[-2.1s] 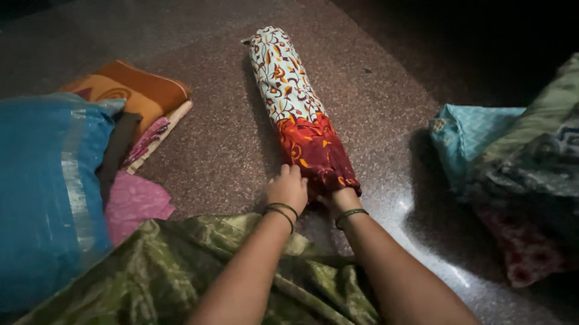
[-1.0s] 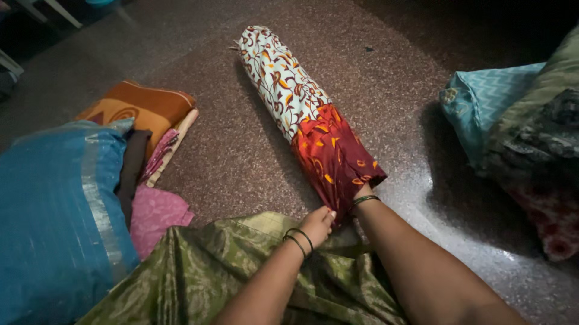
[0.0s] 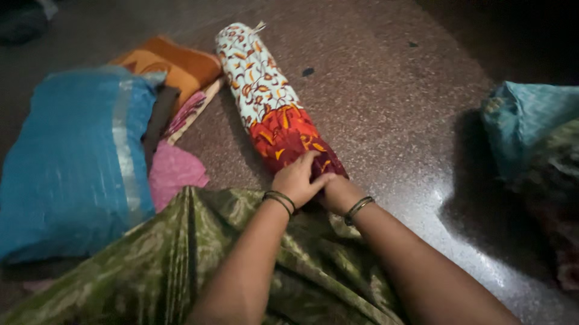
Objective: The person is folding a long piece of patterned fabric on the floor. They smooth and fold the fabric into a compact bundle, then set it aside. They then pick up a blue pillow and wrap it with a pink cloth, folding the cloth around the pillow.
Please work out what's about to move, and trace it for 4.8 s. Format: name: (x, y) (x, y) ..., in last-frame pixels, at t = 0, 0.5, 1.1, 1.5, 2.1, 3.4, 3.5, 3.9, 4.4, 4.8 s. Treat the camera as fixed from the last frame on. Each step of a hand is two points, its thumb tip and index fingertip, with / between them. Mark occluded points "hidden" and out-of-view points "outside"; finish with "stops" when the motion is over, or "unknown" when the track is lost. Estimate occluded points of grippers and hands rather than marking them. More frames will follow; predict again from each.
white and red floral bolster: (273, 110) (272, 105) (280, 107) (283, 109) (300, 132) (309, 133) (309, 132) (323, 138) (378, 160) (371, 153)
left hand: (334, 175)/(317, 152) (329, 160)/(324, 161) (311, 155)/(292, 148) (304, 180)/(295, 172) (336, 220)/(332, 220) (316, 170)/(309, 170) (314, 169)/(302, 167) (346, 196)/(332, 177) (359, 192)/(346, 185) (359, 194)/(349, 182)
right hand: (318, 194)/(318, 192) (314, 203)/(310, 194) (327, 208)/(331, 201) (353, 145)/(362, 154) (340, 179)/(368, 158) (356, 154)/(377, 130) (350, 161)/(370, 132) (372, 173)/(388, 143) (380, 162)/(404, 133) (360, 185)/(379, 131)

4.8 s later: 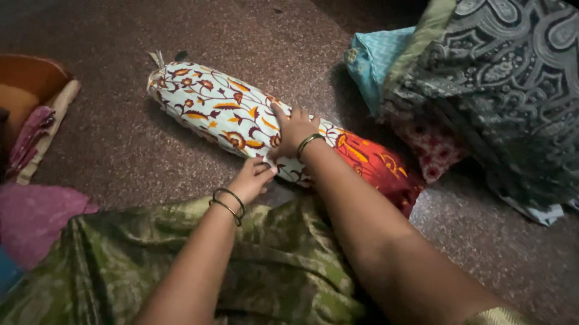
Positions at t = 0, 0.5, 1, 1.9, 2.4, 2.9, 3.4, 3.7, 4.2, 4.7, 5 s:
white and red floral bolster: (276, 126) (314, 164) (482, 304) (166, 318) stops
pink pillowcase: hidden hidden outside (505, 278) hidden hidden (8, 105) (170, 5) (148, 128) (87, 228) (90, 227)
yellow patterned cloth: hidden hidden hidden (471, 309) (393, 267) (107, 228) (130, 169) (219, 95) (130, 123) (158, 139) (158, 139)
dark grey patterned cloth: hidden hidden hidden hidden (320, 296) (155, 323) (123, 246) (199, 177) (200, 175) (191, 159) (191, 159)
left hand: (274, 170)/(263, 161) (268, 163)/(255, 141) (216, 189)/(196, 150) (20, 287)/outside outside outside outside (85, 177)/(77, 159) (114, 191)/(100, 169) (76, 180)/(95, 174) (72, 179)/(94, 174)
right hand: (270, 161)/(274, 103) (334, 187)/(337, 127) (487, 258)/(499, 227) (477, 295)/(518, 268) (470, 229)/outside unknown

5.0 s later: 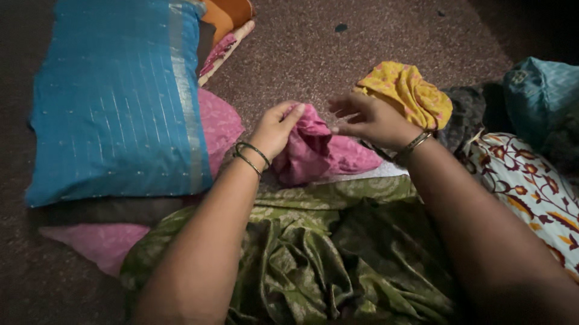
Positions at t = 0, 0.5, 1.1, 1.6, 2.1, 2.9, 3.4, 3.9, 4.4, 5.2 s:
pink pillowcase: (318, 149) (328, 157) (322, 170) (339, 115) (336, 90) (359, 127) outside (295, 101) (311, 108) (311, 108)
blue pillow with silver stripes: (119, 101) (119, 101) (119, 101) (119, 101) (119, 101) (119, 101) (119, 101) (119, 101) (119, 101) (183, 72)
left hand: (301, 109)/(307, 112) (312, 126)/(313, 119) (314, 128)/(317, 113) (276, 123)/(272, 118) (261, 81)/(260, 67) (257, 38)/(267, 27) (252, 30)/(257, 13) (271, 122)/(265, 115) (97, 94)/(57, 82) (209, 101)/(198, 106)
right hand: (337, 131)/(331, 105) (338, 135)/(335, 124) (333, 125)/(336, 117) (431, 51)/(446, 50) (442, 43)/(449, 38) (441, 17)/(434, 24) (468, 22)/(472, 7) (351, 144)/(349, 130) (351, 143)/(343, 136) (345, 139)/(342, 131)

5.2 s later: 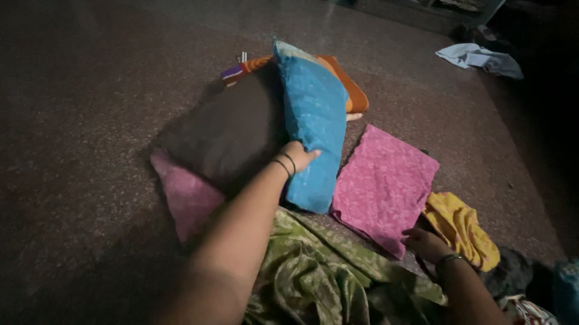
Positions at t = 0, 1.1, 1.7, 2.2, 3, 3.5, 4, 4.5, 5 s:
pink pillowcase: (385, 188) (385, 188) (385, 188) (385, 188) (385, 188) (385, 188) (393, 200) (399, 187) (406, 184)
blue pillow with silver stripes: (312, 126) (433, 257) (369, 309) (367, 310) (360, 313) outside (365, 324) (367, 323) (377, 316)
left hand: (321, 153)/(306, 152) (436, 237)/(447, 223) (349, 218)/(321, 219) (349, 229)/(329, 210) (345, 212)/(318, 211) (356, 211)/(352, 207) (340, 204)/(346, 197) (352, 196)/(351, 194) (382, 195)/(384, 195)
right hand: (402, 241)/(400, 233) (442, 214)/(410, 214) (399, 268)/(400, 254) (410, 240)/(410, 249) (383, 242)/(391, 233) (381, 260)/(392, 244) (381, 250)/(388, 244) (376, 251)/(388, 240) (372, 246)/(374, 219)

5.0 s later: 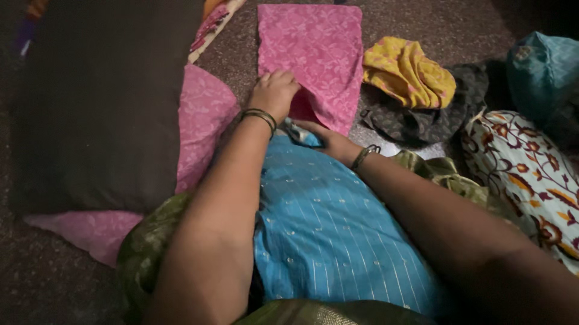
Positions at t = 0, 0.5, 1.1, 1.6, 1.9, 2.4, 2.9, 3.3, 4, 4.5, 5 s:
pink pillowcase: (312, 61) (353, 48) (315, 47) (292, 24) (288, 27) (306, 60) (366, 44) (367, 28) (517, 65) (429, 54) (328, 20)
blue pillow with silver stripes: (335, 221) (327, 201) (330, 183) (331, 171) (329, 171) (324, 186) (310, 204) (304, 211) (304, 198) (316, 194) (316, 194)
left hand: (291, 92)/(294, 90) (272, 89)/(280, 63) (263, 96)/(270, 79) (250, 76)/(253, 63) (244, 68)/(244, 58) (256, 97)/(270, 75) (275, 80)/(278, 71) (290, 80)/(292, 76) (322, 70)/(314, 58) (336, 98)/(332, 87) (258, 71)/(257, 69)
right hand: (306, 154)/(296, 124) (325, 123)/(322, 91) (356, 104)/(360, 71) (352, 98)/(352, 67) (356, 104)/(355, 72) (338, 114)/(332, 91) (320, 130)/(314, 110) (320, 130)/(308, 110) (323, 127)/(316, 98) (338, 94)/(342, 77) (340, 80)/(341, 72)

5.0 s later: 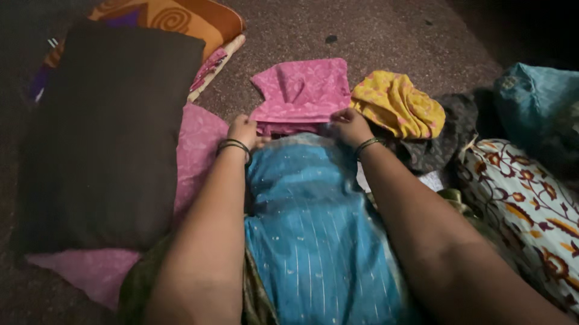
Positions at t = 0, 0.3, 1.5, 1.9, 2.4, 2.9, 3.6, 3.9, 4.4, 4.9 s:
pink pillowcase: (303, 95) (293, 83) (267, 100) (260, 95) (270, 105) (272, 109) (271, 90) (270, 89) (271, 93) (275, 108)
blue pillow with silver stripes: (317, 230) (317, 230) (332, 220) (324, 213) (321, 229) (317, 239) (316, 237) (318, 237) (316, 245) (313, 240)
left hand: (253, 118)/(253, 115) (244, 66)/(239, 60) (235, 132)/(238, 127) (233, 135)/(243, 120) (246, 151)/(250, 140) (248, 137)/(247, 127) (280, 120)/(280, 107) (297, 113)/(297, 106) (312, 124)/(315, 118) (273, 145)/(280, 136)
right hand: (332, 122)/(334, 114) (328, 87)/(335, 60) (329, 146)/(324, 155) (337, 144)/(328, 154) (326, 150)/(324, 160) (320, 156)/(324, 160) (304, 149)/(296, 145) (302, 153)/(291, 143) (301, 158)/(294, 136) (314, 164)/(313, 151)

